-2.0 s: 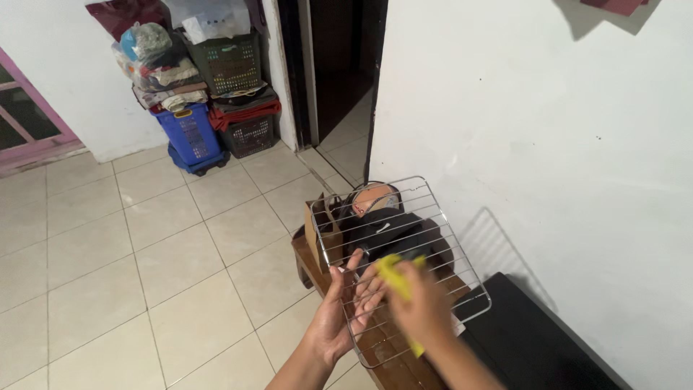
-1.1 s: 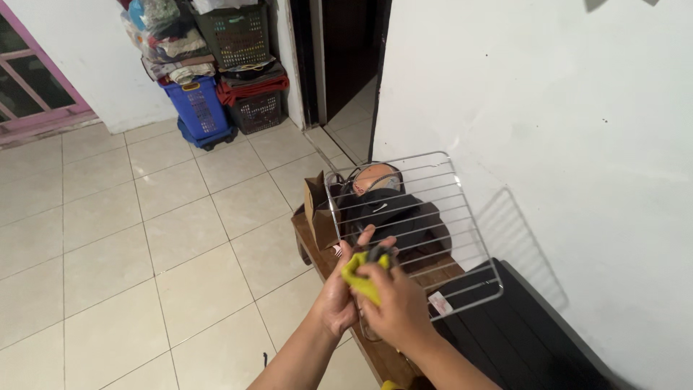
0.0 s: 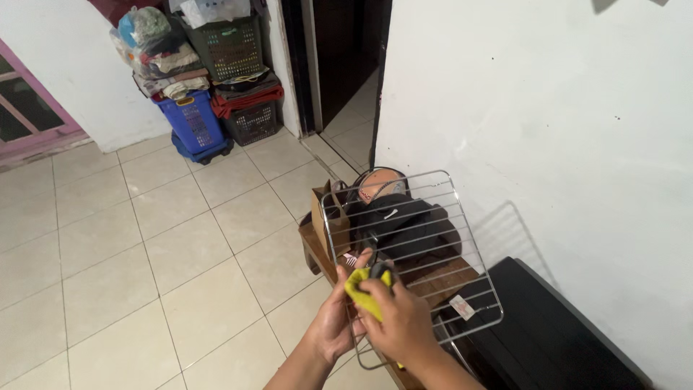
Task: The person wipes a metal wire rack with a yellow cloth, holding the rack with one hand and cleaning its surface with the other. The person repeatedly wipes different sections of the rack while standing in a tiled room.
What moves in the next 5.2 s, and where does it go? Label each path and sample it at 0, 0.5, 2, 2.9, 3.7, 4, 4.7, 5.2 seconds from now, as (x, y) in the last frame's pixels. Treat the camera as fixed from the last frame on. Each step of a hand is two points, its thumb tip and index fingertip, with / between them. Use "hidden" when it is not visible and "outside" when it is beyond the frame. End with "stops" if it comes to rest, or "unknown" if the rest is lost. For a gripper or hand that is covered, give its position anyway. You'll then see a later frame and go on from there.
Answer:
metal wire rack: (410, 264) (408, 269) (466, 306) (426, 309) (382, 310) (400, 306) (418, 315) (435, 336)
yellow and grey cloth: (368, 288) (494, 252) (530, 316) (495, 319) (389, 251) (340, 266) (418, 265) (448, 239)
left hand: (338, 269)/(368, 257) (323, 264)/(350, 255) (402, 339)/(397, 305) (355, 316)/(368, 288) (325, 334)/(338, 278) (336, 337)/(355, 281) (359, 356)/(373, 294) (373, 370)/(394, 310)
right hand: (361, 310)/(367, 288) (508, 222)/(480, 226) (549, 295)/(533, 296) (500, 298)/(489, 295) (376, 273)/(386, 243) (344, 302)/(339, 271) (412, 287)/(413, 263) (439, 256)/(445, 236)

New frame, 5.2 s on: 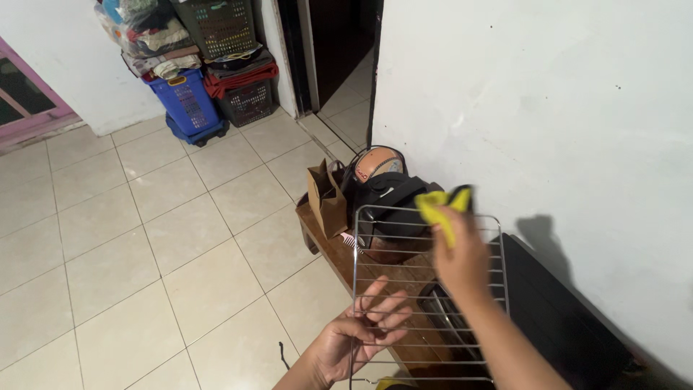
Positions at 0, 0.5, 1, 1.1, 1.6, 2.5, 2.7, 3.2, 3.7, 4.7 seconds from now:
metal wire rack: (430, 304) (416, 301) (423, 295) (420, 301) (429, 278) (396, 308) (397, 317) (386, 305) (437, 331) (385, 320)
yellow and grey cloth: (444, 209) (431, 207) (415, 199) (447, 205) (454, 180) (409, 210) (435, 206) (453, 230) (447, 263) (427, 248)
left hand: (368, 337)/(389, 281) (353, 343)/(371, 282) (360, 341)/(376, 283) (357, 338)/(372, 285) (369, 256)/(386, 239) (354, 223)/(343, 230) (349, 230)/(338, 240) (342, 219)/(329, 232) (343, 303)/(343, 336) (295, 218)/(328, 222)
right hand: (435, 226)/(441, 206) (429, 229)/(427, 211) (417, 218)/(413, 198) (439, 208)/(446, 193) (442, 175)/(457, 169) (397, 211)/(409, 197) (422, 215)/(428, 198) (463, 259)/(450, 238) (430, 252)/(441, 257) (416, 261)/(426, 233)

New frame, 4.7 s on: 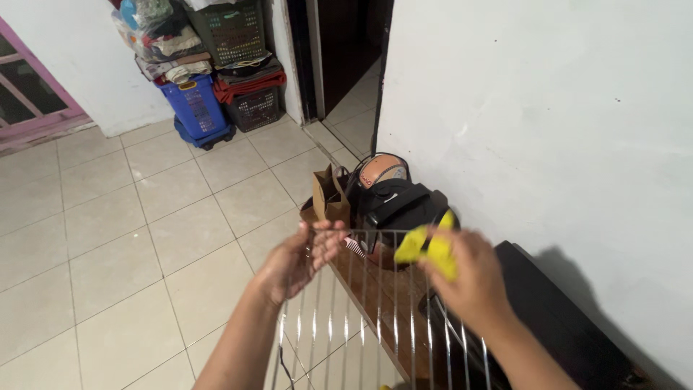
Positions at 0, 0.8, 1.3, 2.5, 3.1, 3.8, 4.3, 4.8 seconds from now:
metal wire rack: (388, 320) (388, 313) (384, 276) (415, 242) (427, 316) (439, 309) (475, 316) (514, 325)
yellow and grey cloth: (430, 248) (413, 300) (431, 263) (417, 186) (401, 235) (429, 206) (478, 232) (503, 255)
left hand: (302, 218)/(334, 223) (308, 221)/(338, 225) (277, 213)/(306, 202) (323, 242)/(311, 233) (353, 224)/(363, 218) (358, 210)/(388, 211) (390, 213)/(421, 211) (419, 228)/(450, 226)
right hand: (419, 261)/(428, 234) (420, 324)/(414, 305) (437, 281)/(433, 266) (400, 193)/(408, 189) (378, 232)/(391, 231) (419, 218)/(423, 201) (463, 261)/(466, 239) (492, 274)/(507, 244)

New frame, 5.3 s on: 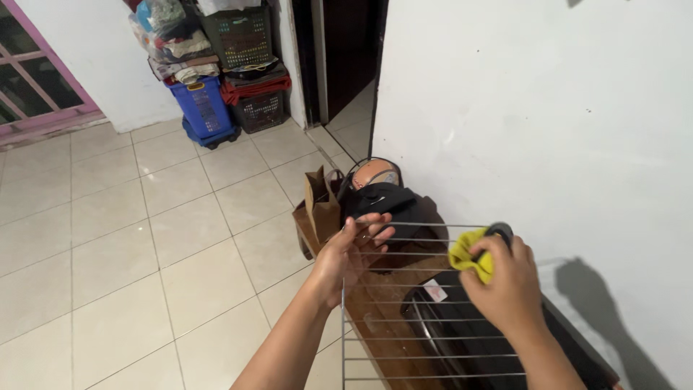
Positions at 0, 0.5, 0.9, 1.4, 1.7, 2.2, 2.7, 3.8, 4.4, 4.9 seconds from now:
metal wire rack: (428, 314) (377, 304) (361, 301) (367, 309) (373, 304) (400, 308) (409, 306) (368, 277) (369, 252) (364, 219)
yellow and grey cloth: (478, 250) (420, 249) (330, 250) (348, 253) (436, 267) (376, 289) (350, 286) (394, 277) (451, 253) (454, 218)
left hand: (347, 214)/(379, 215) (305, 202)/(337, 207) (295, 198)/(326, 205) (306, 201)/(335, 208) (302, 200)/(331, 203) (328, 208)/(353, 213) (339, 205)/(365, 211) (287, 192)/(319, 192) (294, 203)/(328, 200) (299, 233)/(323, 221)
right hand: (461, 268)/(471, 249) (418, 274)/(420, 258) (335, 280)/(330, 258) (350, 288)/(345, 269) (436, 296)/(433, 285) (386, 321)/(378, 308) (361, 317)/(352, 302) (394, 302)/(386, 291) (442, 250)/(449, 236) (435, 229)/(449, 212)

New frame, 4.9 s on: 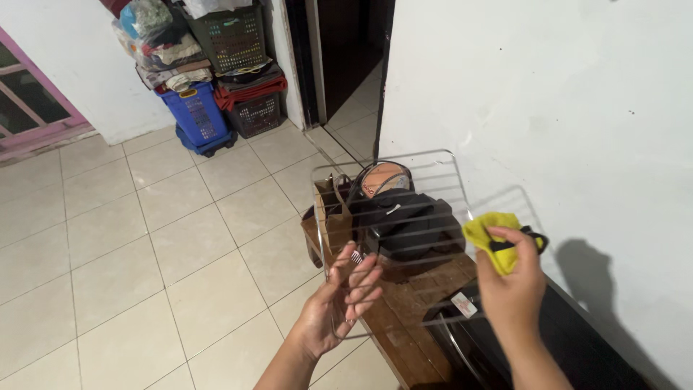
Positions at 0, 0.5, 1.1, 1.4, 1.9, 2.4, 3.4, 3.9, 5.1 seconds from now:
metal wire rack: (398, 243) (385, 234) (389, 233) (396, 237) (394, 231) (401, 234) (397, 254) (393, 253) (397, 270)
yellow and grey cloth: (500, 239) (442, 248) (454, 254) (464, 256) (402, 269) (430, 264) (470, 271) (457, 263) (442, 251)
left hand: (331, 264)/(351, 245) (325, 262)/(347, 240) (326, 257)/(353, 237) (331, 259)/(356, 239) (336, 253)/(361, 231) (339, 260)/(362, 238) (331, 275)/(358, 256) (326, 273)/(354, 254) (325, 275)/(356, 265)
right hand: (479, 251)/(494, 232) (432, 259)/(438, 230) (439, 263)/(449, 240) (446, 264)/(458, 241) (390, 283)/(392, 257) (411, 275)/(420, 251) (451, 276)/(468, 251) (436, 268)/(452, 243) (419, 250)/(435, 229)

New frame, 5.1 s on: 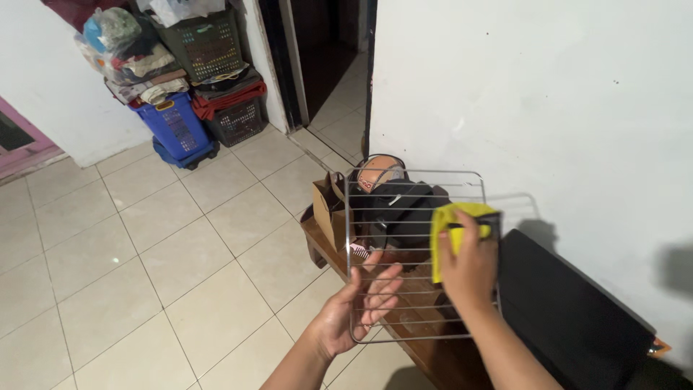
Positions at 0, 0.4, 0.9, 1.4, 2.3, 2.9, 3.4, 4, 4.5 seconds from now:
metal wire rack: (420, 255) (448, 261) (470, 263) (480, 281) (427, 269) (427, 262) (431, 257) (451, 247) (450, 253)
yellow and grey cloth: (462, 232) (475, 225) (480, 224) (455, 203) (438, 203) (416, 212) (455, 219) (474, 215) (452, 220)
left hand: (352, 268)/(377, 255) (381, 275)/(400, 261) (408, 278)/(422, 261) (415, 286)/(429, 273) (374, 271)/(388, 260) (371, 263)/(387, 255) (378, 265)/(390, 252) (397, 261)/(407, 247) (391, 263)/(403, 251)
right hand: (440, 233)/(453, 211) (460, 225)/(468, 204) (465, 231)/(468, 206) (446, 209)/(450, 187) (422, 205)/(432, 185) (414, 228)/(416, 203) (439, 236)/(448, 215) (455, 236)/(477, 199) (437, 237)/(451, 213)

